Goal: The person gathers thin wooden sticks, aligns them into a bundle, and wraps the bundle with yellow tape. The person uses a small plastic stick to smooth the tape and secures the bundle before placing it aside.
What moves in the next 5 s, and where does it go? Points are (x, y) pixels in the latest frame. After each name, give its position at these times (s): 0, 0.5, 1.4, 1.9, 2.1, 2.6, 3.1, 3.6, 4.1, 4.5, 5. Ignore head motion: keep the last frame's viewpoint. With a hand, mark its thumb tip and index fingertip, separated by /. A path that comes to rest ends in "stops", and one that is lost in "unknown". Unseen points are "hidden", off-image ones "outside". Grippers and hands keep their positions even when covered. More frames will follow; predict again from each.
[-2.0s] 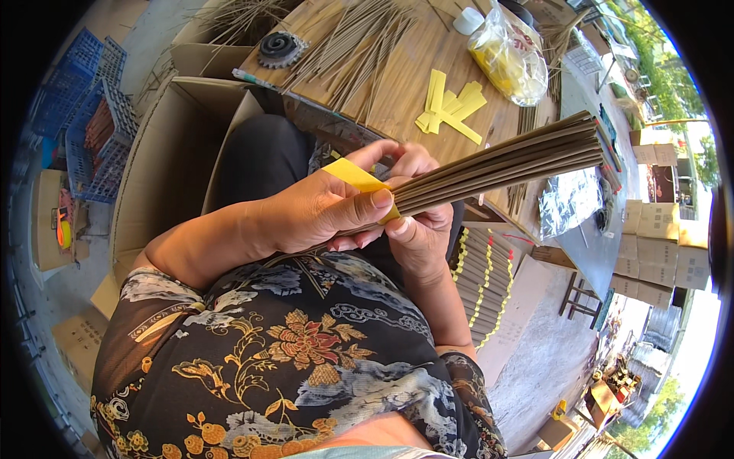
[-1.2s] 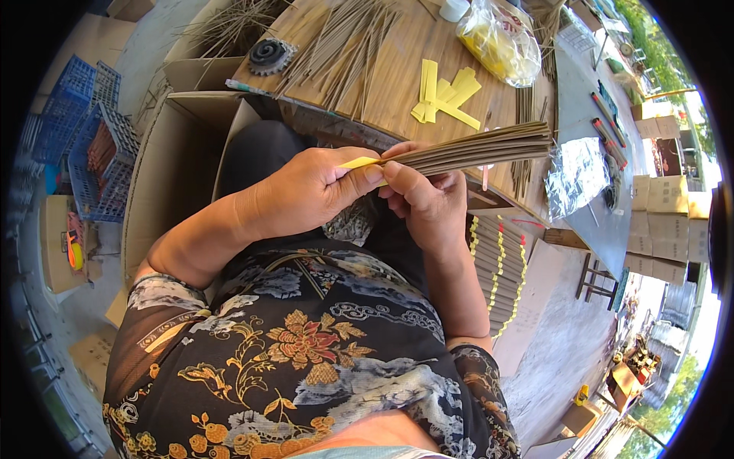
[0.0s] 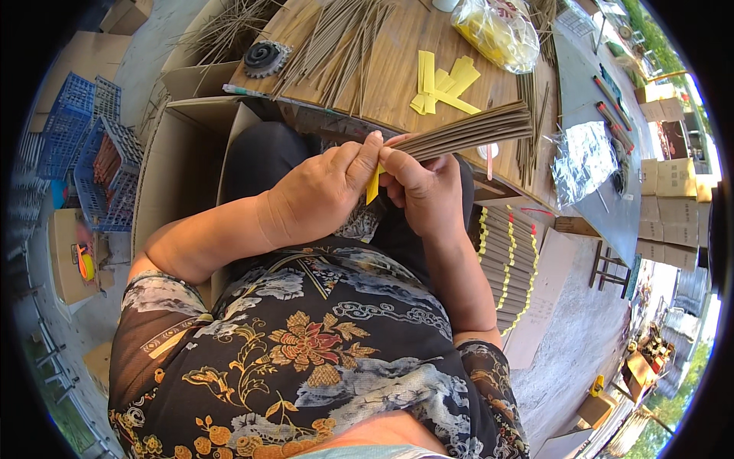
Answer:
bundle of thin brown sticks: (396, 153) (392, 140) (400, 136) (402, 134) (394, 135) (410, 138) (424, 128) (389, 93) (401, 86) (382, 71) (359, 62)
yellow paper strip: (374, 181) (378, 166) (370, 155) (365, 162) (363, 159) (375, 165) (386, 157) (382, 119) (397, 108) (384, 81) (357, 68)
small pale plastic stick: (490, 161) (490, 161) (490, 161) (490, 161) (490, 161) (490, 161) (490, 161) (490, 161) (496, 134) (462, 107) (382, 88)
left hand: (352, 177)/(376, 134) (354, 162)/(374, 119) (369, 180)/(385, 131) (361, 160)/(379, 177) (360, 150)/(367, 176) (377, 158)/(380, 162) (389, 145)/(388, 163) (375, 102)/(383, 121) (390, 91)/(397, 114) (363, 62)/(398, 81) (334, 52)/(381, 76)
right hand: (390, 151)/(385, 156) (372, 165)/(379, 135) (375, 170)/(372, 147) (367, 189)/(381, 156) (371, 180)/(395, 144) (445, 71)/(427, 98) (443, 75)/(434, 91) (530, 151)/(512, 155) (486, 157)/(482, 166) (460, 168)/(452, 148) (404, 162)/(405, 129)

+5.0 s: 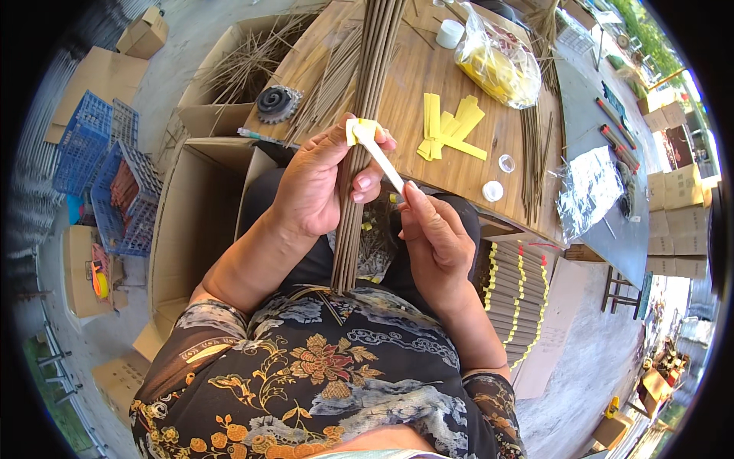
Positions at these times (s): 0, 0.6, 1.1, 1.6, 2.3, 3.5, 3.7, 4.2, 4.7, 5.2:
bundle of thin brown sticks: (364, 124) (358, 124) (360, 123) (376, 130) (418, 150) (406, 156) (410, 158) (407, 157) (400, 124) (389, 129)
yellow paper strip: (361, 131) (356, 136) (355, 139) (373, 146) (416, 175) (392, 187) (391, 188) (393, 187) (396, 160) hidden
small pale plastic stick: (382, 161) (372, 168) (379, 168) (501, 170) hidden (498, 191) stops
left hand: (340, 116)/(384, 137) (337, 121)/(380, 140) (333, 120)/(383, 146) (356, 128)/(385, 147) (410, 162)/(417, 174) (371, 159)/(422, 183) (373, 158)/(419, 183) (373, 155)/(421, 181) (380, 144)/(407, 136) (300, 99)/(332, 56)
right hand: (409, 218)/(408, 188) (402, 224)/(399, 194) (408, 225)/(409, 193) (502, 201)/(506, 192) (467, 201)/(483, 166) (406, 201)/(398, 165) (409, 199)/(393, 160) (403, 200)/(387, 160) (428, 160)/(417, 112) (374, 162)/(369, 161)

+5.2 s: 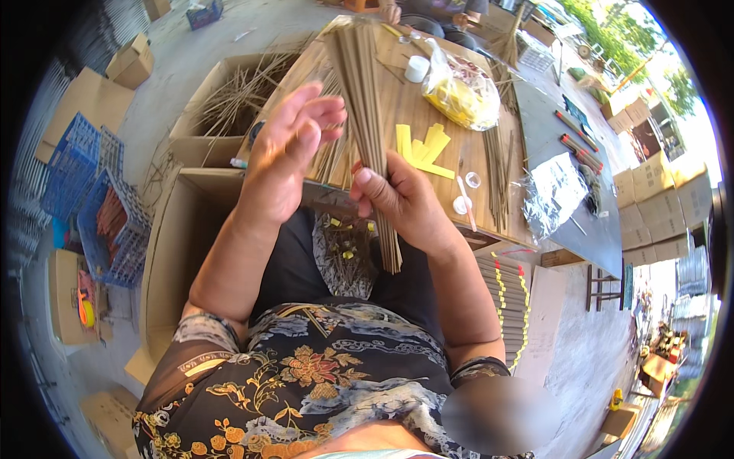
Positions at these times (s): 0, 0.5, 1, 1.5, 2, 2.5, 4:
bundle of thin brown sticks: (372, 149) (340, 197) (342, 186) (338, 193) (341, 192) (339, 195) (332, 192)
left hand: (312, 121)/(329, 91) (311, 75)/(334, 82) (320, 74)/(332, 81) (307, 75)/(323, 80) (327, 85)/(345, 83) (312, 83)/(360, 77) (308, 80)/(347, 82)
right hand: (361, 175)/(356, 176) (323, 213)/(334, 220) (321, 191)/(341, 195) (316, 208)/(331, 209) (311, 197)/(323, 177) (311, 201)/(324, 207) (309, 192)/(315, 192)

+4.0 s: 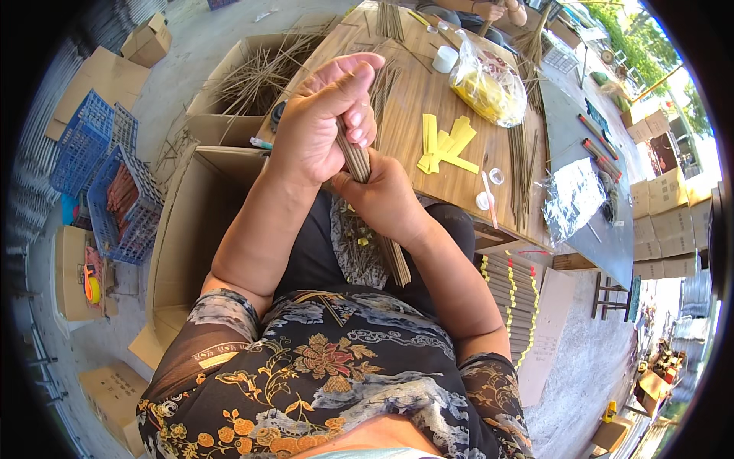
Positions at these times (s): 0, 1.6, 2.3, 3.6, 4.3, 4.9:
bundle of thin brown sticks: (362, 178) (375, 148) (331, 264) (355, 258) (323, 210) (330, 226)
yellow paper strip: hidden hidden (293, 293) hidden (290, 249) (297, 260)
left hand: (347, 59)/(386, 65) (418, 151)/(407, 132) (398, 260)/(391, 253) (384, 237)/(382, 263) (347, 168)/(352, 197) (355, 175)/(366, 204)
right hand: (337, 176)/(343, 177) (443, 167)/(448, 178) (420, 218)/(413, 199) (395, 250)/(386, 224) (408, 156)/(409, 148) (371, 190)/(364, 176)

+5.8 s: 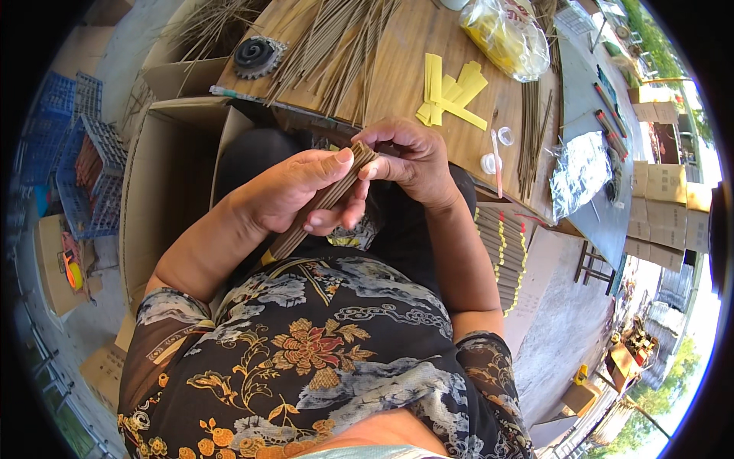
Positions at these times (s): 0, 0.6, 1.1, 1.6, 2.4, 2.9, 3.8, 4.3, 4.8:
bundle of thin brown sticks: (315, 207) (311, 206) (308, 197) (308, 204) (306, 188) (292, 191) (311, 236) (315, 239) (319, 237)
yellow paper strip: (268, 258) (270, 255) (266, 245) (267, 252) (266, 235) (260, 241) (272, 282) (272, 287) (273, 290)
yellow paper strip: hidden hidden hidden hidden (434, 72) (408, 131) (391, 202) (376, 184) (371, 181)
left hand: (345, 145)/(363, 186) (350, 142)/(351, 184) (348, 143)/(349, 178) (347, 147)/(348, 182) (341, 134)/(344, 168) (322, 119)/(330, 159) (368, 175)/(369, 201) (370, 183)/(378, 205) (357, 165)/(380, 213)
right hand: (361, 171)/(362, 143) (372, 149)/(367, 128) (449, 90)/(439, 87) (459, 108)/(458, 117) (435, 84)/(447, 82) (417, 135)/(412, 130) (399, 197)/(384, 213) (377, 193)/(377, 211) (372, 192)/(381, 214)

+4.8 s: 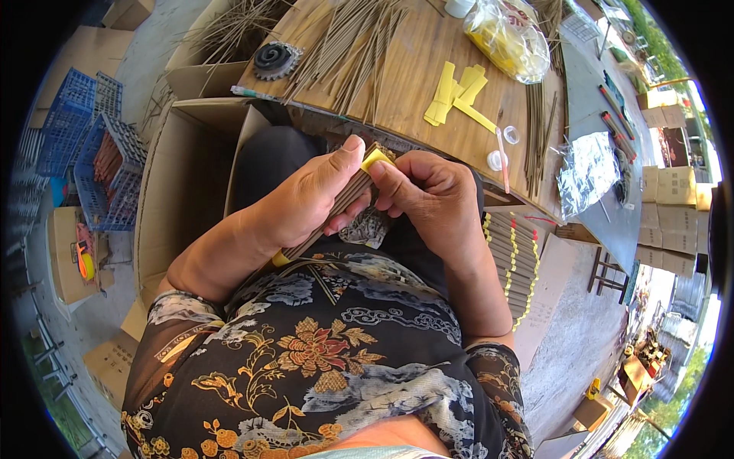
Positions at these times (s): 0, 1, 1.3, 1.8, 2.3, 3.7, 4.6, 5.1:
bundle of thin brown sticks: (327, 210) (329, 209) (330, 209) (339, 192) (348, 194) (350, 217) (362, 202) (375, 216)
yellow paper strip: (376, 160) (384, 164) (385, 165) (391, 161) (375, 151) (400, 163) (396, 171) (385, 166)
left hand: (362, 140)/(385, 190) (377, 162)/(393, 199) (375, 151)/(388, 196) (365, 148)/(382, 169) (371, 166)/(380, 139) (387, 168)/(394, 148) (392, 178)/(365, 134) (406, 193)/(388, 141)
right hand: (377, 170)/(387, 193) (384, 176)/(390, 199) (385, 178)/(389, 196) (395, 153)/(410, 153) (385, 177)/(376, 180) (390, 204)/(408, 185) (399, 190)/(420, 179) (410, 204)/(398, 188)

